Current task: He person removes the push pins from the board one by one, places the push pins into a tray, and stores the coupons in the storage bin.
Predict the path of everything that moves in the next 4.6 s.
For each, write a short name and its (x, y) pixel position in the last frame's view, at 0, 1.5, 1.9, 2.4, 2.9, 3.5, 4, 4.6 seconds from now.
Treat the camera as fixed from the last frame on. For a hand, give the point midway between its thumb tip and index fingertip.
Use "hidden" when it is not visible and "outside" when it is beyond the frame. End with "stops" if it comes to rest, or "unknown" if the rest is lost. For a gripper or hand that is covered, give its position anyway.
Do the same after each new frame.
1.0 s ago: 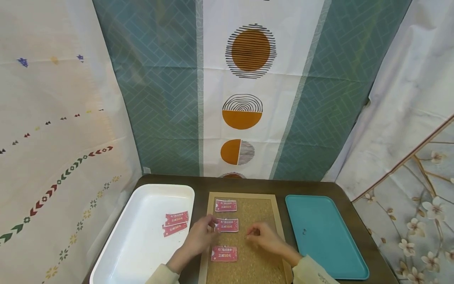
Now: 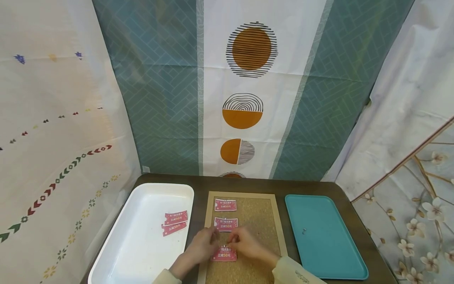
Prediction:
left hand: (217, 241) (218, 250) stops

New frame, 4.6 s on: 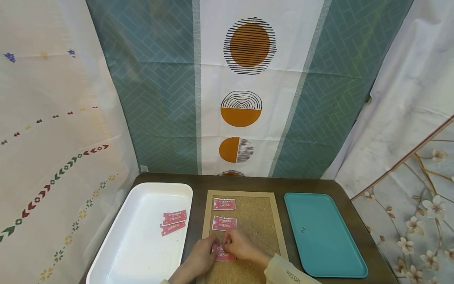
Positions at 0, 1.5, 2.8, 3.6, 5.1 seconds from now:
pink coupon: (223, 253) (223, 253) (224, 253) (224, 253) (216, 238)
small metal push pin: (223, 245) (223, 245) (226, 242) (226, 241) (247, 233)
left hand: (216, 251) (216, 251) (217, 251) (216, 251) (209, 234)
right hand: (222, 248) (221, 248) (223, 242) (223, 241) (244, 233)

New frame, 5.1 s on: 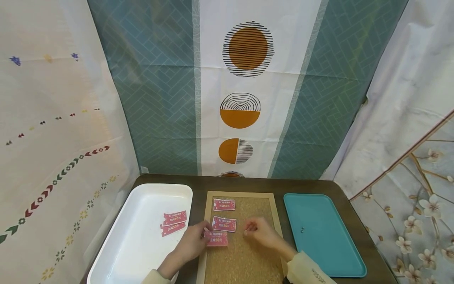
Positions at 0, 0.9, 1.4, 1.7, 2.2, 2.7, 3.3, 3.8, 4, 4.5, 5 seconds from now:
pink coupon: (216, 238) (212, 224) (208, 219) (203, 216) (197, 211) (189, 207) (184, 206) (178, 209) (176, 211) (173, 213) (173, 217)
small metal push pin: (246, 233) (259, 228) (263, 227) (267, 227) (273, 225) (278, 225) (287, 225) (295, 226) (299, 226) (301, 231) (302, 231)
left hand: (208, 234) (204, 221) (201, 216) (194, 214) (188, 209) (179, 205) (174, 205) (168, 209) (166, 211) stops
right hand: (243, 233) (256, 230) (260, 227) (263, 226) (270, 226) (277, 225) (284, 226) (292, 226) (296, 227) (299, 231) (299, 231)

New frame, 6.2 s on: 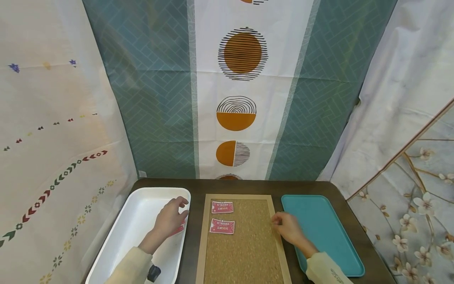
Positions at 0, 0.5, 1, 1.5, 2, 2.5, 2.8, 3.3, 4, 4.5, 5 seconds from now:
left hand: (185, 209) (193, 210) (199, 212) (205, 215) (209, 218) (212, 224) stops
right hand: (272, 224) (264, 225) (256, 226) (248, 225) (242, 227) (233, 226) (228, 225) (224, 222) stops

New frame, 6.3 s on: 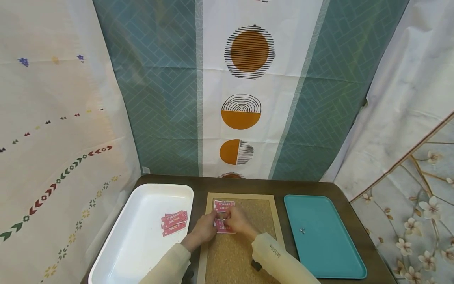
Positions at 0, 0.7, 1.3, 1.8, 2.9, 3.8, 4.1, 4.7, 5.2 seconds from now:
pink coupon: (223, 226) (222, 227) (222, 227) (223, 227) (222, 227) (225, 225) (225, 224) (222, 222) (219, 216)
small metal push pin: (224, 220) (224, 221) (224, 221) (223, 221) (223, 220) (231, 219) (238, 217) (242, 217) (245, 217)
left hand: (216, 224) (216, 224) (216, 223) (216, 223) (216, 224) (217, 222) (216, 220) (214, 218) (210, 212)
right hand: (222, 221) (221, 222) (221, 221) (222, 222) (220, 221) (228, 218) (233, 220) (239, 218) (242, 218)

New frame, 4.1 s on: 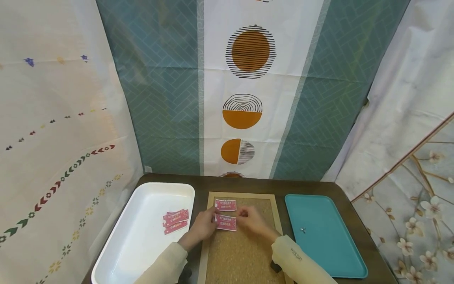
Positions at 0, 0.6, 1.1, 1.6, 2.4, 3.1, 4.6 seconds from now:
pink coupon: (226, 222) (223, 220) (220, 215) (207, 203) (203, 203) (195, 203) (183, 203)
small metal push pin: (238, 216) (243, 216) (245, 215) (249, 214) (252, 215) (260, 212) (281, 215)
left hand: (217, 219) (215, 216) (211, 211) (199, 201) (193, 201) (185, 201) (171, 204)
right hand: (234, 219) (240, 217) (243, 217) (246, 216) (251, 217) (258, 213) (279, 214)

